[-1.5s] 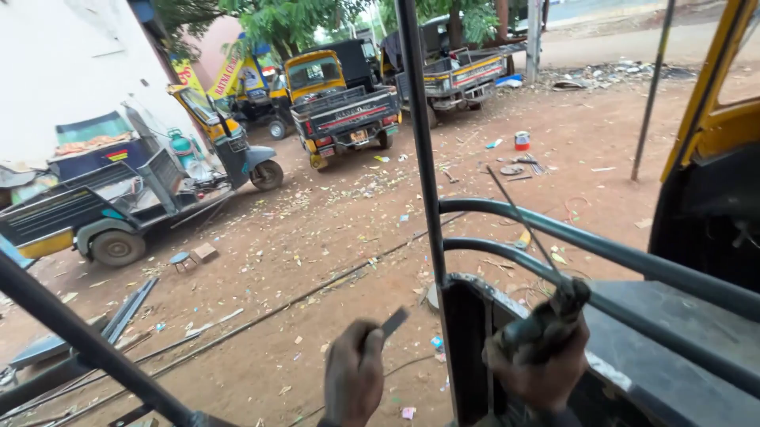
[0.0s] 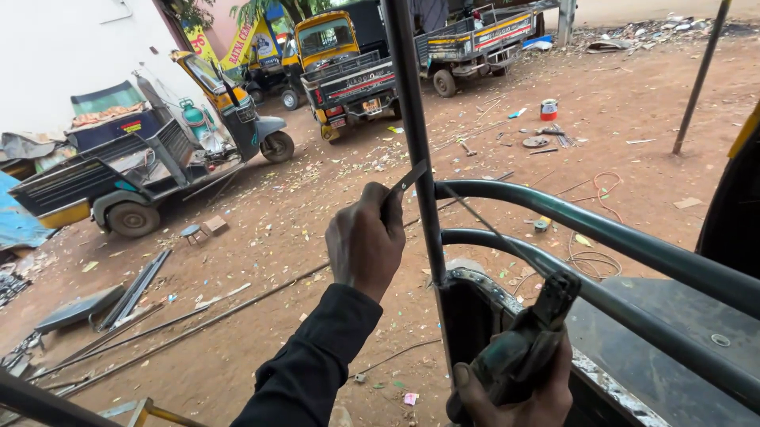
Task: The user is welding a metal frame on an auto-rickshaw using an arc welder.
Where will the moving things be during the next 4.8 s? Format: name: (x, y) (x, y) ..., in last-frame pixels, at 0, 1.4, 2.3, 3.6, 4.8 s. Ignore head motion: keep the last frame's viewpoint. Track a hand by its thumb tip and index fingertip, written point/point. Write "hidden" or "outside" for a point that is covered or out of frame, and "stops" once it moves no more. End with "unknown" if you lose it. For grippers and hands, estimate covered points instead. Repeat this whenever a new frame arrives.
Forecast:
welding electrode holder with electrode: (522, 350) (513, 336) (517, 345) (506, 345) (495, 346)
flat metal strip: (407, 180) (403, 190) (410, 185) (405, 189) (396, 194)
right hand: (461, 371)/(538, 314) (460, 360)/(526, 306) (461, 365)/(532, 313) (455, 363)/(525, 314) (443, 366)/(511, 319)

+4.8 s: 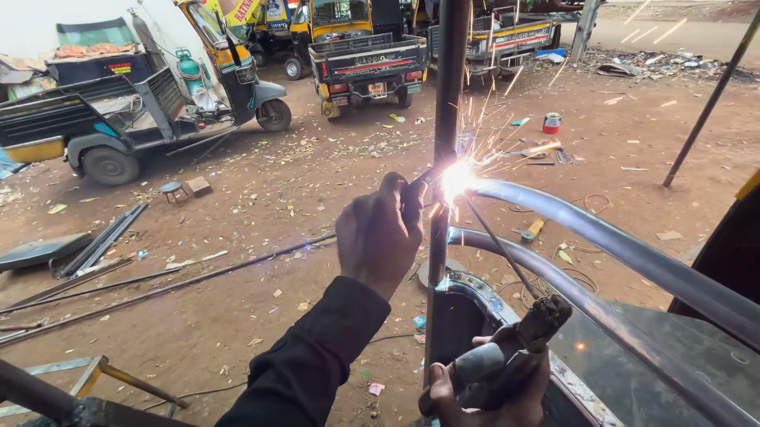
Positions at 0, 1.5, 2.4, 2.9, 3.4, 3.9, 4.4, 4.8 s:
welding electrode holder with electrode: (501, 358) (499, 359) (496, 359) (503, 363) (492, 355) (499, 359) (488, 353) (486, 352)
left hand: (419, 186)/(403, 188) (421, 185)/(402, 200) (417, 190)/(397, 202) (413, 193)/(397, 195) (416, 188)/(396, 203) stops
right hand: (442, 372)/(521, 332) (439, 370)/(523, 335) (433, 366)/(510, 331) (432, 367)/(508, 333) (430, 367)/(508, 335) (429, 368)/(498, 333) (430, 363)/(511, 332) (424, 362)/(498, 332)

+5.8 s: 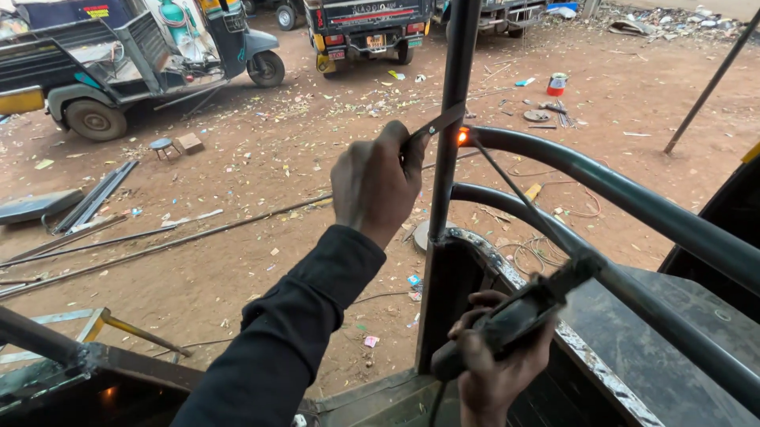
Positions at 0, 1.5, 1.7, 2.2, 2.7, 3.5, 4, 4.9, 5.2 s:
welding electrode holder with electrode: (513, 320) (528, 324) (523, 330) (494, 308) (485, 301) (486, 306) (483, 299) (484, 303) (493, 309)
flat metal strip: (435, 126) (437, 133) (437, 136) (434, 135) (426, 141) (428, 141) (428, 142) (424, 149) (432, 143)
left hand: (423, 133)/(403, 153) (427, 140)/(406, 156) (425, 142)/(404, 160) (423, 144)/(402, 164) (418, 147)/(401, 161) (418, 148)/(399, 166) (417, 152)/(399, 166) (417, 157)/(402, 155) (421, 149)/(401, 167)
right hand: (457, 318)/(548, 283) (460, 329)/(563, 310) (456, 333)/(552, 310) (435, 316)/(517, 284) (420, 309)/(496, 280) (422, 314)/(495, 284) (419, 308)/(485, 284) (418, 311)/(498, 280) (423, 315)/(492, 286)

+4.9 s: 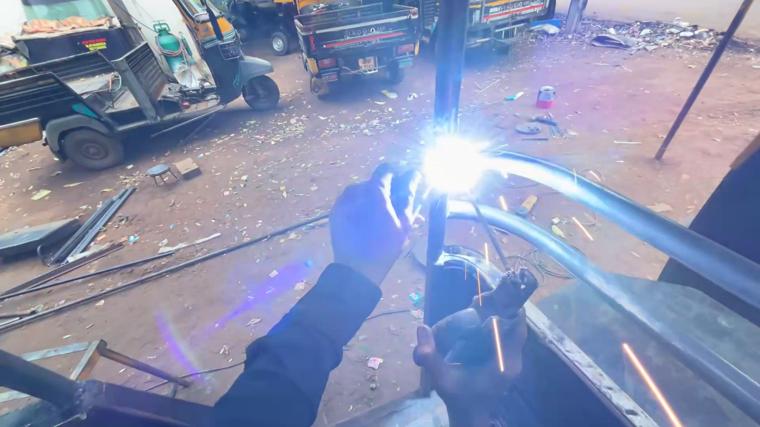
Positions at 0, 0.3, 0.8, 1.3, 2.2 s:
left hand: (412, 181)/(397, 179) (415, 173)/(397, 191) stops

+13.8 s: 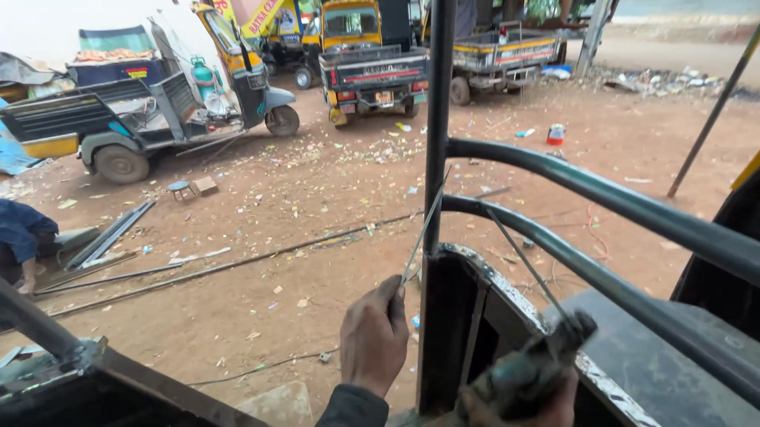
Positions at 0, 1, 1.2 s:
left hand: (397, 288)/(397, 280) (380, 293)/(378, 285) (381, 288)/(379, 280)

